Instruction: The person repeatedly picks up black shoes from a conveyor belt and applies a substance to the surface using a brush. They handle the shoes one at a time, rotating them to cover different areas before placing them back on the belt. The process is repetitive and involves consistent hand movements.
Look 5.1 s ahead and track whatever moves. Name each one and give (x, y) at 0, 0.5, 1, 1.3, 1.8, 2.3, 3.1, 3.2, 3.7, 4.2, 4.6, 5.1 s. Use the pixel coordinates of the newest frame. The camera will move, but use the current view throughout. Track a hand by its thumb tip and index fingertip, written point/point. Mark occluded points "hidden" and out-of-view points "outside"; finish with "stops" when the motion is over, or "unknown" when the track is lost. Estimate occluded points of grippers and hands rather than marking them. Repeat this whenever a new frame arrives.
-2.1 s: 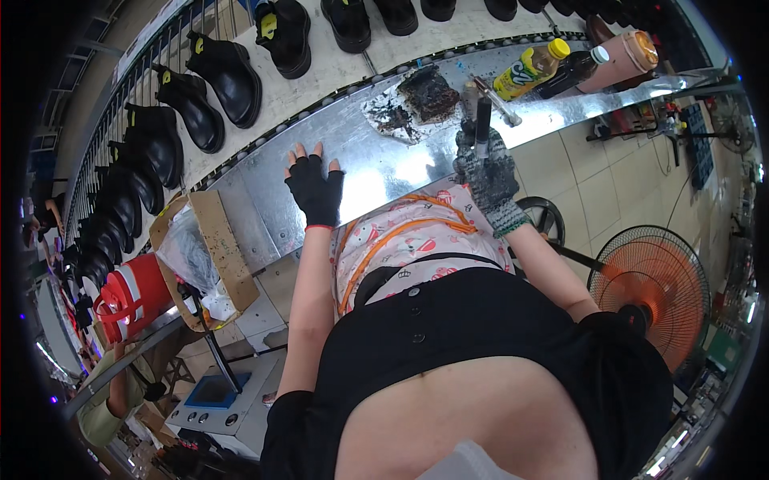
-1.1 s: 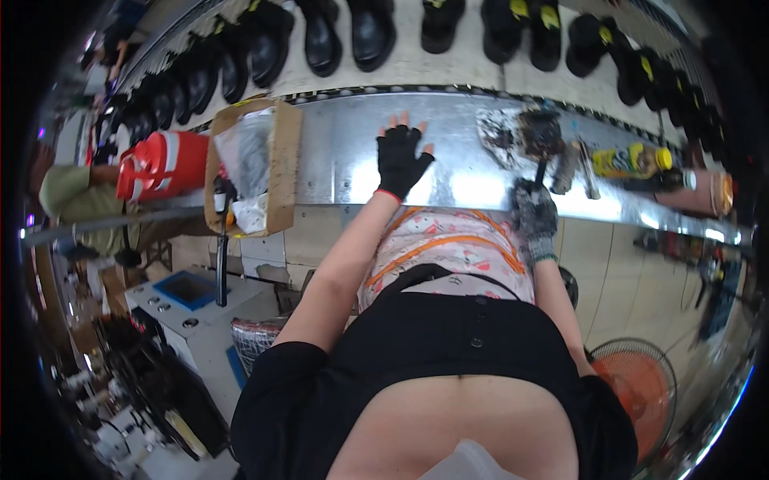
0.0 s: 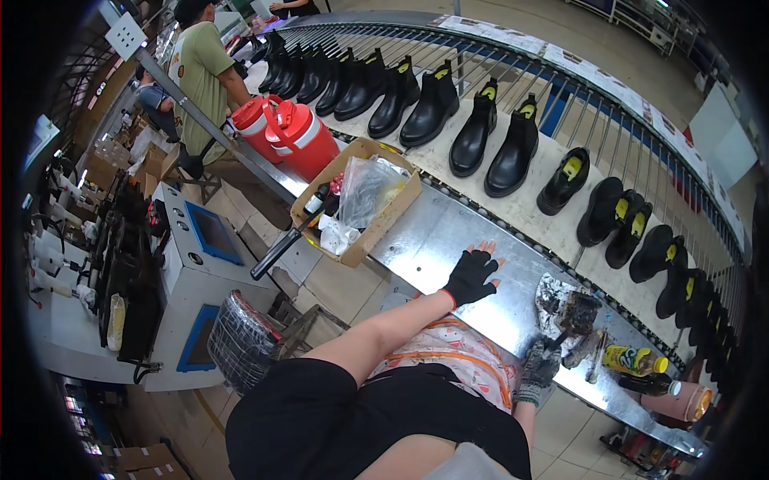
syringe-style applicator with black tip: (555, 344) (554, 344) (555, 343) (554, 344) (553, 342) (555, 341) (548, 337) (545, 336) (543, 334) stops

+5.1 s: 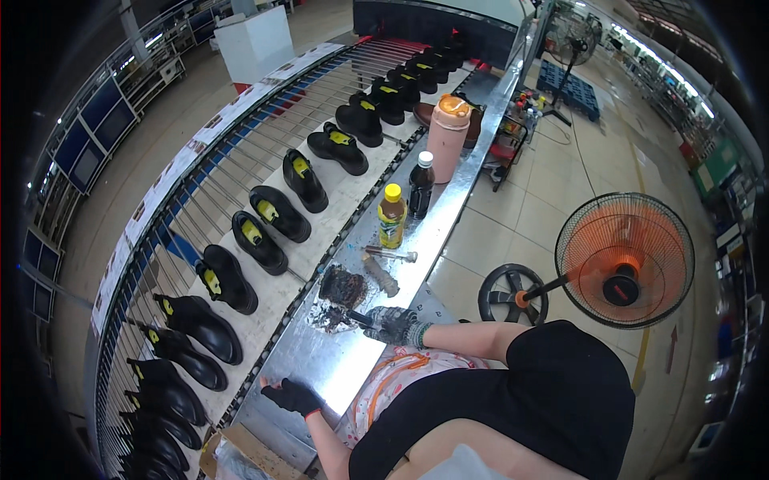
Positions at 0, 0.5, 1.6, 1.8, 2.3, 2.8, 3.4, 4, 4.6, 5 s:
syringe-style applicator with black tip: (362, 319) (361, 319) (360, 317) (371, 309) stops
left hand: (282, 386)/(262, 377) (279, 386)/(261, 378) (277, 379)/(265, 372) (283, 372)/(269, 370) (285, 373)/(270, 368) (283, 374)/(268, 369) outside (288, 352)/(264, 349) unknown

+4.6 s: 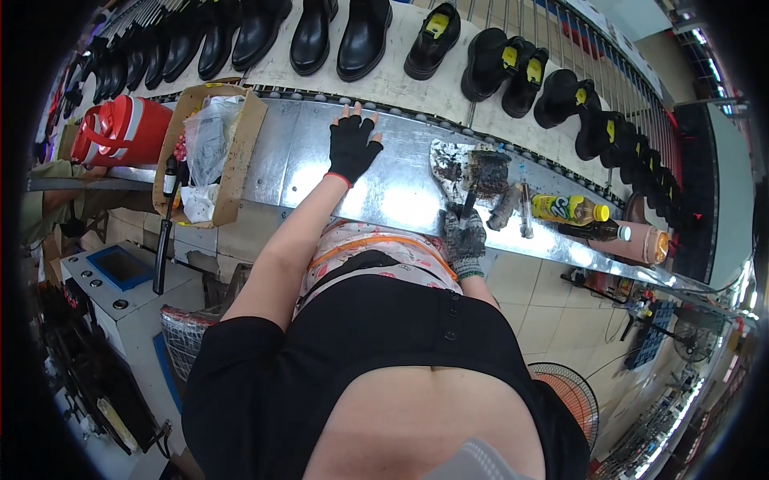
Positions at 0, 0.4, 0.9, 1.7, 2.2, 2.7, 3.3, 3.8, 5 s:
syringe-style applicator with black tip: (469, 205) (469, 204) (469, 204) (469, 206) (467, 206) (462, 221) (461, 205) (469, 207) (486, 222)
black ankle boot with yellow lining: (364, 37) (364, 37) (364, 37) (364, 37) (364, 37) (380, 24) (357, 102) (374, 153) (378, 145)
right hand: (449, 216)/(453, 207) (449, 216)/(454, 208) (449, 214)/(454, 208) (449, 215)/(453, 209) (447, 218)/(451, 210) (446, 224)/(449, 218) (441, 217)/(446, 210) (449, 216)/(452, 210) (478, 237)/(491, 220)

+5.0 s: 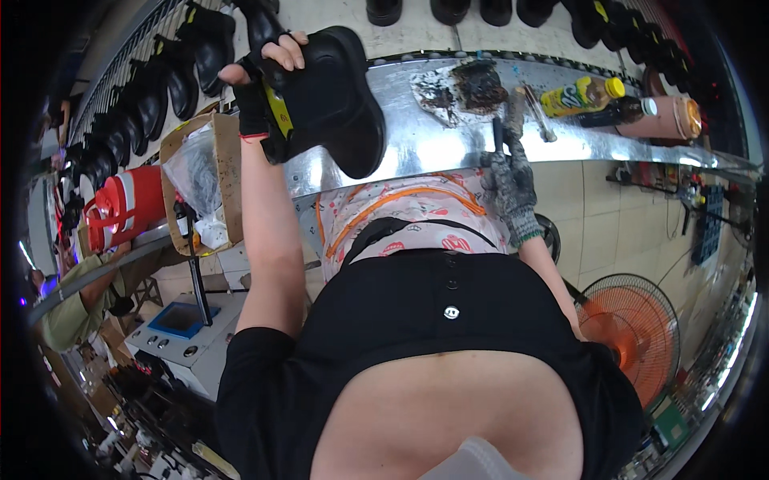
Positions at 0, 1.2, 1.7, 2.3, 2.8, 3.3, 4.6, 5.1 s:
syringe-style applicator with black tip: (497, 138) (428, 83) (426, 77) (385, 85) (373, 105) (395, 123) (431, 127) (439, 109)
black ankle boot with yellow lining: (327, 102) (335, 110) (337, 109) (304, 101) (289, 102) (285, 104) (307, 96) (324, 109)
left hand: (216, 81)/(287, 74) (222, 151)/(312, 119) (224, 147)/(315, 119) (193, 114)/(263, 93) (188, 104)/(239, 81) (194, 105)/(236, 69) (233, 67)/(233, 67) (277, 98)/(239, 102)
right hand: (494, 155)/(503, 134) (478, 134)/(442, 93) (477, 121)/(444, 80) (418, 110)/(387, 92) (397, 123)/(366, 103) (416, 143)/(387, 119) (481, 96)/(430, 113) (477, 88)/(441, 97)

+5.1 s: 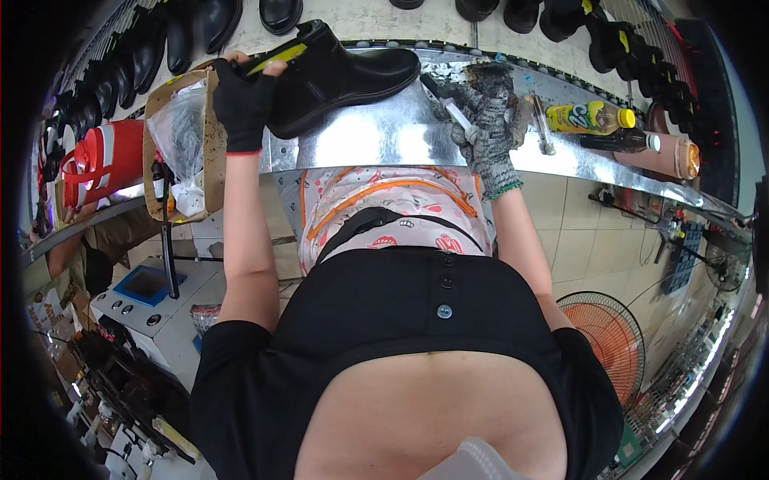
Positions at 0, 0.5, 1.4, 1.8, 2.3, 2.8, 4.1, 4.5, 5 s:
syringe-style applicator with black tip: (448, 103) (444, 105) (421, 134) (431, 142) (445, 164) (468, 182) (492, 135) (492, 143) (490, 143)
black ankle boot with yellow lining: (330, 80) (353, 99) (361, 111) (357, 117) (361, 114) (369, 96) outside outside outside
black ankle boot with yellow lining: (280, 13) (280, 13) (280, 13) (280, 13) (280, 13) (280, 13) (280, 13) outside outside
left hand: (284, 60)/(243, 58) (331, 125)/(291, 105) (339, 171)/(308, 130) (343, 180)/(336, 148) (349, 177)/(342, 146) (358, 142)/(360, 121) outside outside (306, 5)/outside
right hand: (492, 90)/(452, 91) (465, 101)/(452, 89) (428, 138)/(414, 126) (479, 121)/(433, 132) (460, 170)/(450, 155) (482, 201)/(468, 179) (469, 146)/(482, 132) (470, 152)/(481, 139) (474, 147)/(477, 140)

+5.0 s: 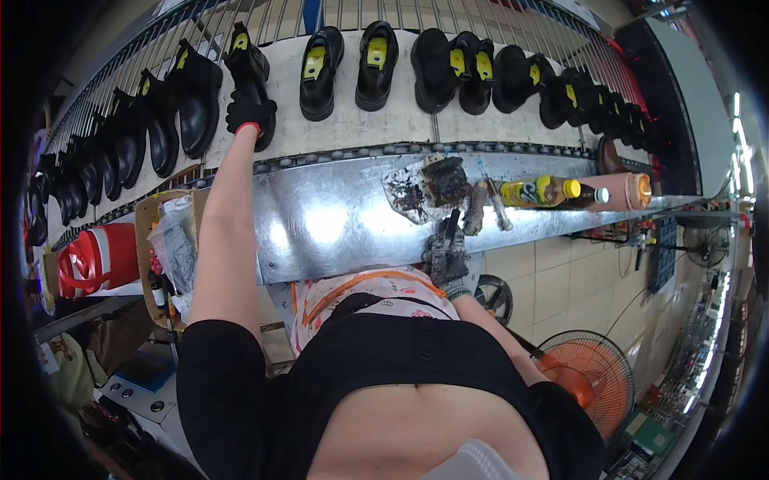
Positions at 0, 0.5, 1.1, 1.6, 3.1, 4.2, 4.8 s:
syringe-style applicator with black tip: (452, 227) (449, 218) (461, 216) (457, 224) (398, 221) (346, 225) (353, 234)
black ankle boot with yellow lining: (250, 82) (266, 174) (310, 222) (316, 239) (320, 265) (283, 231) (276, 221)
left hand: (271, 106)/(235, 91) (275, 211)/(240, 179) (266, 194)/(265, 170) (268, 110)/(298, 144) (233, 195)/(295, 234) (179, 171)/(231, 199) (172, 171)/(216, 195)
right hand: (438, 234)/(440, 225) (446, 227)/(437, 220) (454, 232)/(448, 225) (453, 237)/(453, 226) (429, 259)/(401, 232) (362, 259)/(346, 221) (366, 250)/(347, 233)

